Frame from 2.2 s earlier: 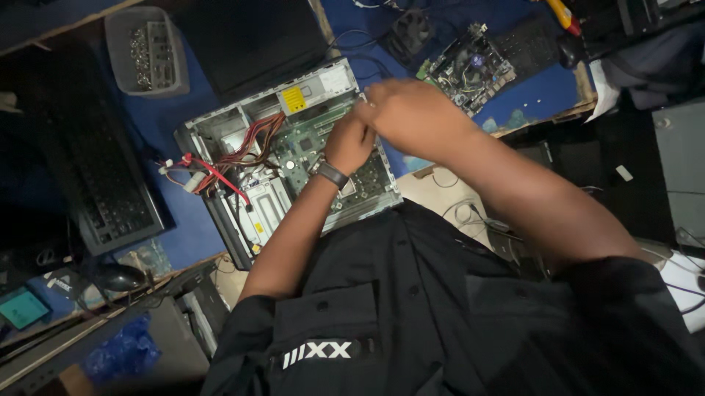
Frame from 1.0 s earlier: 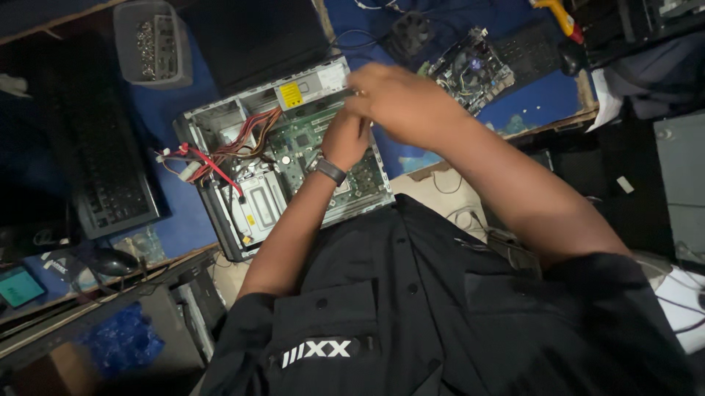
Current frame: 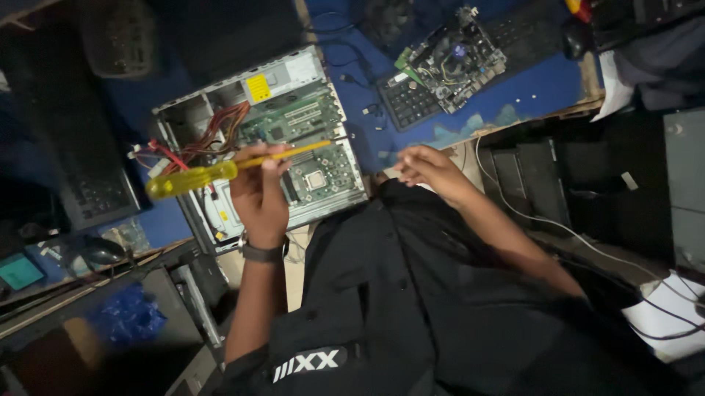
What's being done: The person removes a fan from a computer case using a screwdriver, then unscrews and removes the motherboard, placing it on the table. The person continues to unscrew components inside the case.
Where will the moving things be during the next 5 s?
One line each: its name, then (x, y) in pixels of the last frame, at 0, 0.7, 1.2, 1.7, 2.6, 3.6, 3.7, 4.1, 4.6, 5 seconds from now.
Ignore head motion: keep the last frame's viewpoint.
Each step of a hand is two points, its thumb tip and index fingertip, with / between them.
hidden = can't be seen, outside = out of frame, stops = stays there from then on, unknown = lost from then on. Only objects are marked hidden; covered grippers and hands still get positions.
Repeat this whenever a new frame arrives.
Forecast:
yellow-handled screwdriver: (245, 165) (329, 175) (324, 175) (308, 159) (317, 106) (367, 82) (361, 77) (351, 92) stops
small silver screw: (352, 136) (443, 162) (554, 101) hidden hidden hidden hidden hidden hidden hidden
left hand: (269, 162)/(263, 147) (353, 174)/(348, 159) (344, 171)/(335, 160) (324, 153)/(316, 144) (333, 110)/(336, 104) (360, 99)/(359, 89) (353, 100)/(356, 83) (362, 100)/(356, 89) (361, 96)/(360, 83) (359, 95)/(359, 83)
right hand: (410, 158)/(400, 157) (452, 155)/(451, 154) (553, 109)/(553, 101) (563, 110)/(568, 100) (479, 212)/(482, 215) (367, 93)/(367, 69) (348, 71)/(348, 64) (343, 63)/(360, 92) (357, 104)/(350, 83) (356, 101)/(345, 67)

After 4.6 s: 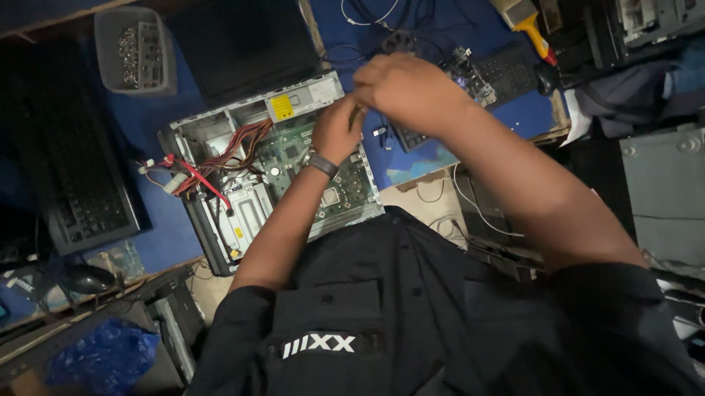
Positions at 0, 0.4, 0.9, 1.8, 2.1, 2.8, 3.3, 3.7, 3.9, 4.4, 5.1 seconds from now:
yellow-handled screwdriver: (357, 107) (357, 102) (362, 104) (356, 92) (356, 99) (299, 155) (339, 177) (331, 197) (322, 205) (300, 225) (286, 158)
small silver screw: hidden hidden hidden hidden hidden (400, 142) (419, 171) (518, 127) hidden hidden hidden
left hand: (365, 111)/(364, 99) (362, 110)/(362, 99) (367, 105)/(362, 98) (359, 111)/(360, 101) (360, 112)/(365, 101) (318, 150)/(320, 141) (348, 172)/(347, 165) (339, 189)/(336, 184) (327, 200)/(325, 194) (305, 215)/(302, 209) (299, 171)/(299, 158)
right hand: (371, 114)/(365, 94) (370, 111)/(360, 80) (368, 103)/(361, 85) (355, 110)/(366, 85) (384, 107)/(362, 78) (421, 153)/(404, 160) (428, 162)/(420, 164) (542, 119)/(533, 124) (531, 121)/(531, 120) (552, 132)/(553, 123) (295, 181)/(272, 138)

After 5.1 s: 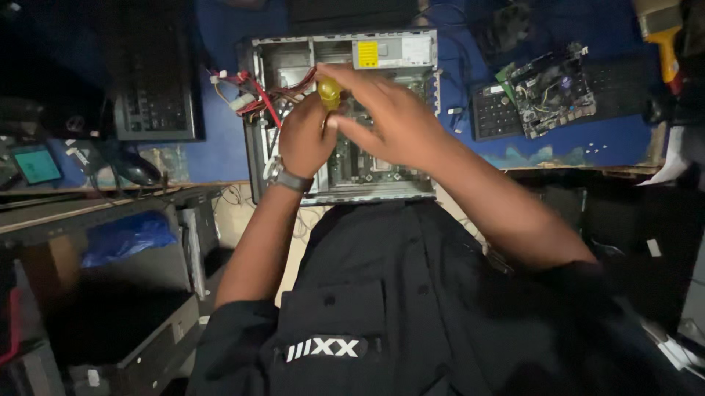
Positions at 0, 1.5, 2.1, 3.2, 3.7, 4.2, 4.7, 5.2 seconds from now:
yellow-handled screwdriver: (329, 95) (325, 102) (327, 104) (313, 107) (313, 109) (313, 112) hidden hidden
left hand: (337, 116)/(341, 101) (328, 113)/(328, 102) (326, 117)/(324, 101) (324, 110)/(318, 107) (329, 111)/(321, 111) (327, 111)/(323, 103) (328, 111)/(323, 102) (321, 117)/(324, 107)
right hand: (333, 121)/(323, 63) (324, 113)/(306, 81) (319, 116)/(309, 93) (294, 93)/(317, 85) (304, 106)/(306, 93) (321, 104)/(322, 91) (313, 110)/(297, 104) (315, 115)/(299, 106)

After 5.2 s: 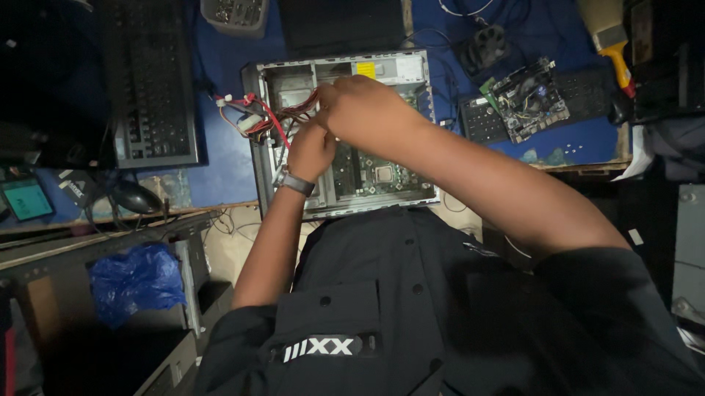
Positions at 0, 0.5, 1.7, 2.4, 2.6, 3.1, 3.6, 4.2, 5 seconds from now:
yellow-handled screwdriver: hidden hidden (340, 164) (377, 184) (375, 190) (369, 166) (375, 111) (362, 88) (359, 92)
small silver screw: hidden hidden (413, 164) (582, 144) hidden hidden hidden hidden hidden
left hand: (332, 130)/(334, 120) (339, 142)/(333, 141) (372, 166)/(360, 157) (397, 178)/(387, 173) (393, 184)/(383, 178) (393, 159)/(388, 155) (366, 121)/(364, 103) (353, 106)/(353, 95) (355, 106)/(352, 99)
right hand: (341, 126)/(326, 118) (334, 142)/(317, 112) (422, 159)/(411, 160) (587, 138)/(587, 143) (601, 130)/(597, 131) (496, 123)/(496, 116) (374, 128)/(370, 95) (359, 105)/(359, 77) (358, 106)/(353, 76)

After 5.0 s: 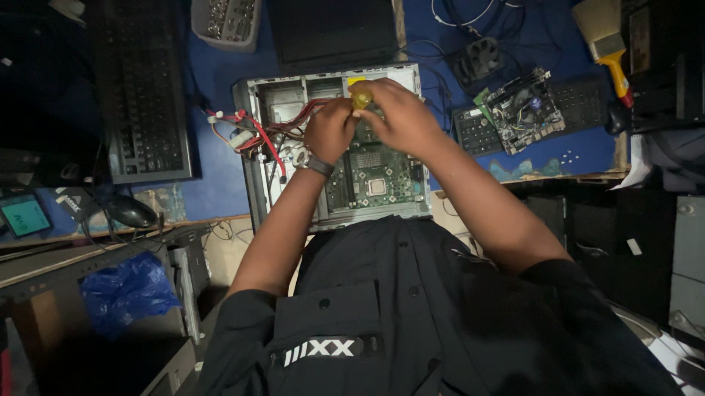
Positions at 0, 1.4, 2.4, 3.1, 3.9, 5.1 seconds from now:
yellow-handled screwdriver: (361, 101) (346, 96) hidden (327, 112) (343, 175) (321, 224)
small silver screw: hidden hidden hidden hidden (419, 175) (594, 159)
left hand: (358, 114)/(355, 107) (343, 112)/(352, 103) (344, 110)/(342, 99) (347, 114)/(332, 111) (367, 175)/(355, 168) (339, 212)/(328, 212)
right hand: (360, 114)/(355, 87) (349, 113)/(368, 90) (349, 98)/(347, 81) (406, 138)/(410, 113) (433, 170)/(422, 172) (616, 143)/(604, 142)

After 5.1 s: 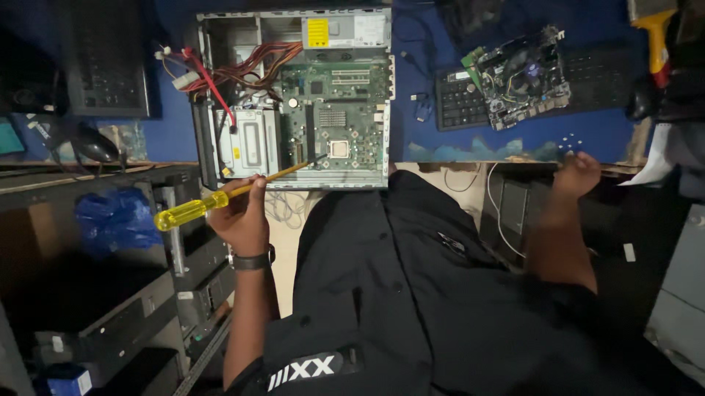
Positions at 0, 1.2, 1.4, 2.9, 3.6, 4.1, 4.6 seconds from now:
yellow-handled screwdriver: (237, 192) (241, 144) (247, 147) (246, 149) (246, 146) (212, 147) (180, 170)
large green motherboard: (336, 114) (336, 114) (336, 114) (326, 132) (332, 139) (323, 141) (219, 152)
left hand: (259, 181)/(247, 180) (242, 169)/(245, 163) (245, 172)/(250, 167) (248, 174)/(248, 169) (247, 172)/(248, 166) (224, 178)/(226, 169) (199, 196)/(203, 190)
right hand: (597, 139)/(584, 135) (429, 148)/(437, 138) (403, 143)/(407, 133) (336, 146)/(330, 125) (347, 145)/(342, 133) (347, 157)/(344, 130) (255, 163)/(243, 137)

